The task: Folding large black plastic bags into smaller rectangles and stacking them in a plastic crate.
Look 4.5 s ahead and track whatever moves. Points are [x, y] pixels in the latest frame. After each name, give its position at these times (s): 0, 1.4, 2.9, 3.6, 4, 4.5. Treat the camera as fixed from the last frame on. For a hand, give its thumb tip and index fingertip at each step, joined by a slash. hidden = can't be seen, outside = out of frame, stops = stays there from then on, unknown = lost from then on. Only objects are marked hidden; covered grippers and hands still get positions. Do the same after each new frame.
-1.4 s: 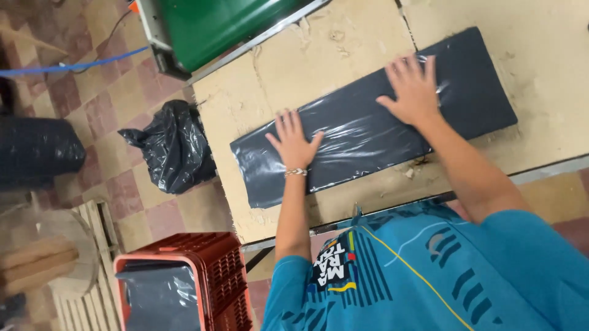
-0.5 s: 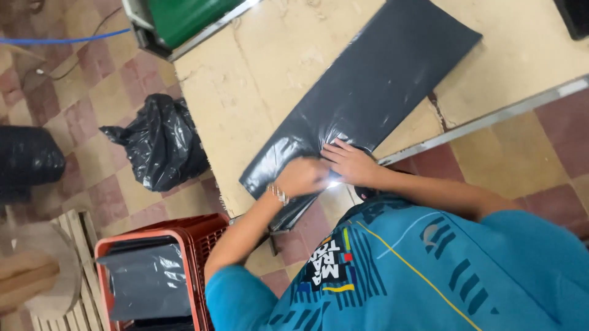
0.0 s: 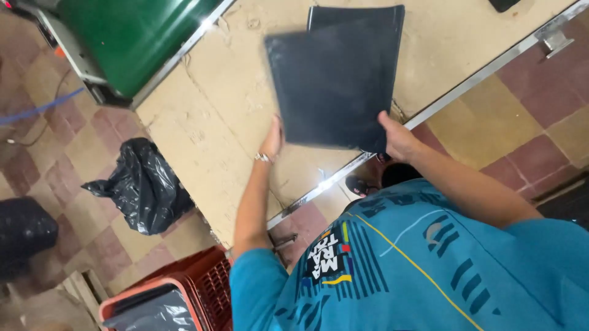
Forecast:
black plastic bag: [336, 83] [343, 67] outside outside outside outside
left hand: [290, 135]/[293, 130] [377, 108]/[344, 82] outside outside [132, 319]/outside [128, 323]/outside
right hand: [376, 114]/[362, 125] [385, 15]/[393, 17] [163, 321]/[160, 313] [169, 328]/[155, 325] outside outside

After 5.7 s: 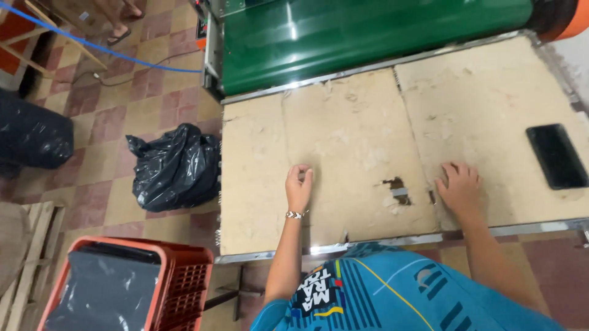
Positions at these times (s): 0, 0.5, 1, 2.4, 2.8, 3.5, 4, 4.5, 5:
black plastic bag: hidden outside outside outside outside [354, 32] [394, 180] [419, 179] [377, 95]
left hand: [308, 171]/[309, 171] [321, 171]/[317, 174] [321, 172]/[318, 175] [339, 113]/[336, 117] [337, 73]/[344, 80] [321, 107]/[321, 114] [298, 277]/[287, 267] [272, 160]/[257, 153] [267, 161]/[248, 170]
right hand: [437, 178]/[443, 165] [448, 172]/[453, 161] [446, 170]/[453, 160] [448, 177]/[457, 163] [449, 175]/[456, 162] [446, 166]/[455, 151] [506, 158]/[498, 156] [571, 199]/[547, 195] [460, 131]/[469, 128]

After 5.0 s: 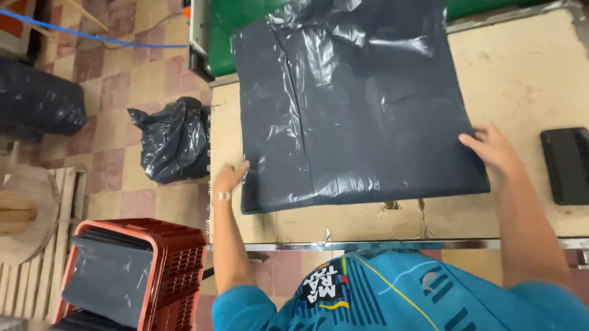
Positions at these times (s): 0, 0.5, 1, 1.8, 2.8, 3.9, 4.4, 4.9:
black plastic bag: [354, 106] [344, 133] [350, 183] [353, 193] [353, 209] [344, 148] [350, 107] [350, 99]
left hand: [249, 159]/[233, 165] [246, 192]/[243, 205] [252, 207]/[247, 198] [258, 213]/[257, 214] [249, 211]/[252, 210] [302, 194]/[282, 174] [325, 125]/[316, 106] [312, 104]/[309, 97]
right hand: [460, 135]/[473, 129] [489, 172]/[500, 157] [489, 196]/[503, 182] [469, 215]/[482, 213] [495, 204]/[501, 210] [391, 178]/[404, 156] [362, 124]/[365, 102] [421, 38]/[441, 25]

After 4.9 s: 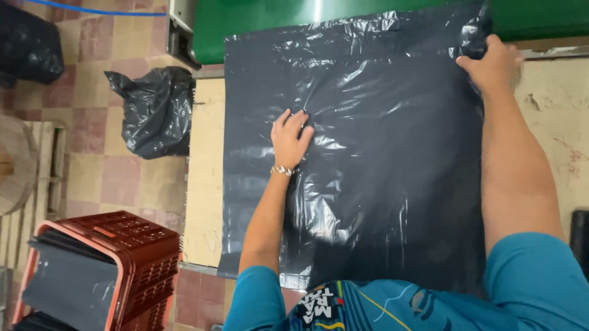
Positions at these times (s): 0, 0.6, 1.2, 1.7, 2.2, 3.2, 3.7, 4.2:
black plastic bag: [354, 152] [347, 188] [349, 196] [351, 201] [339, 199] [355, 227] [370, 212] [371, 210]
left hand: [309, 127]/[307, 116] [205, 118]/[246, 117] [236, 130]/[222, 121] [243, 131]/[242, 119] [182, 157]/[183, 156] [313, 250]/[312, 228] [285, 216]/[270, 195] [320, 196]/[301, 165]
right hand: [457, 59]/[486, 46] [480, 139]/[471, 142] [497, 143]/[475, 138] [451, 123]/[455, 108] unknown

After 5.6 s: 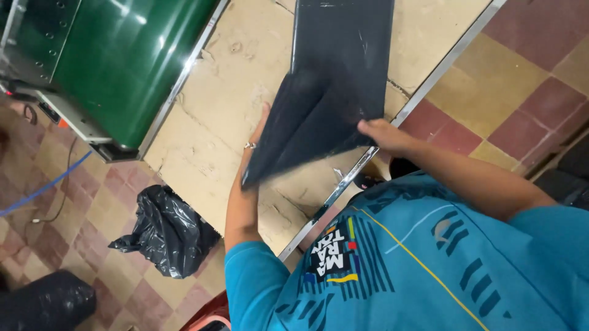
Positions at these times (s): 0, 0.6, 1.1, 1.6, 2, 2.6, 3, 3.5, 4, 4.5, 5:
black plastic bag: [331, 92] [338, 76] [332, 81] [335, 80] [347, 78] [259, 264] outside outside outside outside outside
left hand: [281, 103]/[296, 111] [289, 119]/[291, 125] [293, 112]/[293, 124] [293, 86]/[282, 93] [313, 66]/[302, 63] outside unknown
right hand: [355, 121]/[359, 134] [377, 110]/[370, 104] [376, 86]/[376, 75] [379, 136]/[354, 122] [373, 81]/[372, 29] [296, 265]/[285, 257] outside outside outside outside [318, 143]/[311, 130]

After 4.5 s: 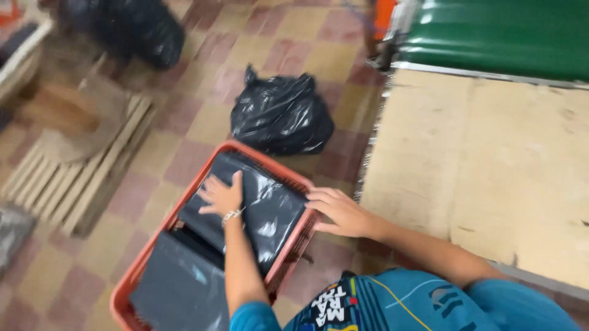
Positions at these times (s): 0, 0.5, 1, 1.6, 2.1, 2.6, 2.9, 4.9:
black plastic bag: [248, 211] [227, 199] stops
left hand: [238, 172]/[210, 175] [402, 192]/[393, 180] [505, 175]/[495, 175] [506, 174]/[496, 177] [556, 122]/[547, 128] [566, 67]/[550, 78] [547, 72]/[551, 71] [498, 94]/[495, 102]
right hand: [317, 227]/[309, 206] [556, 223]/[560, 211] outside outside outside outside outside outside

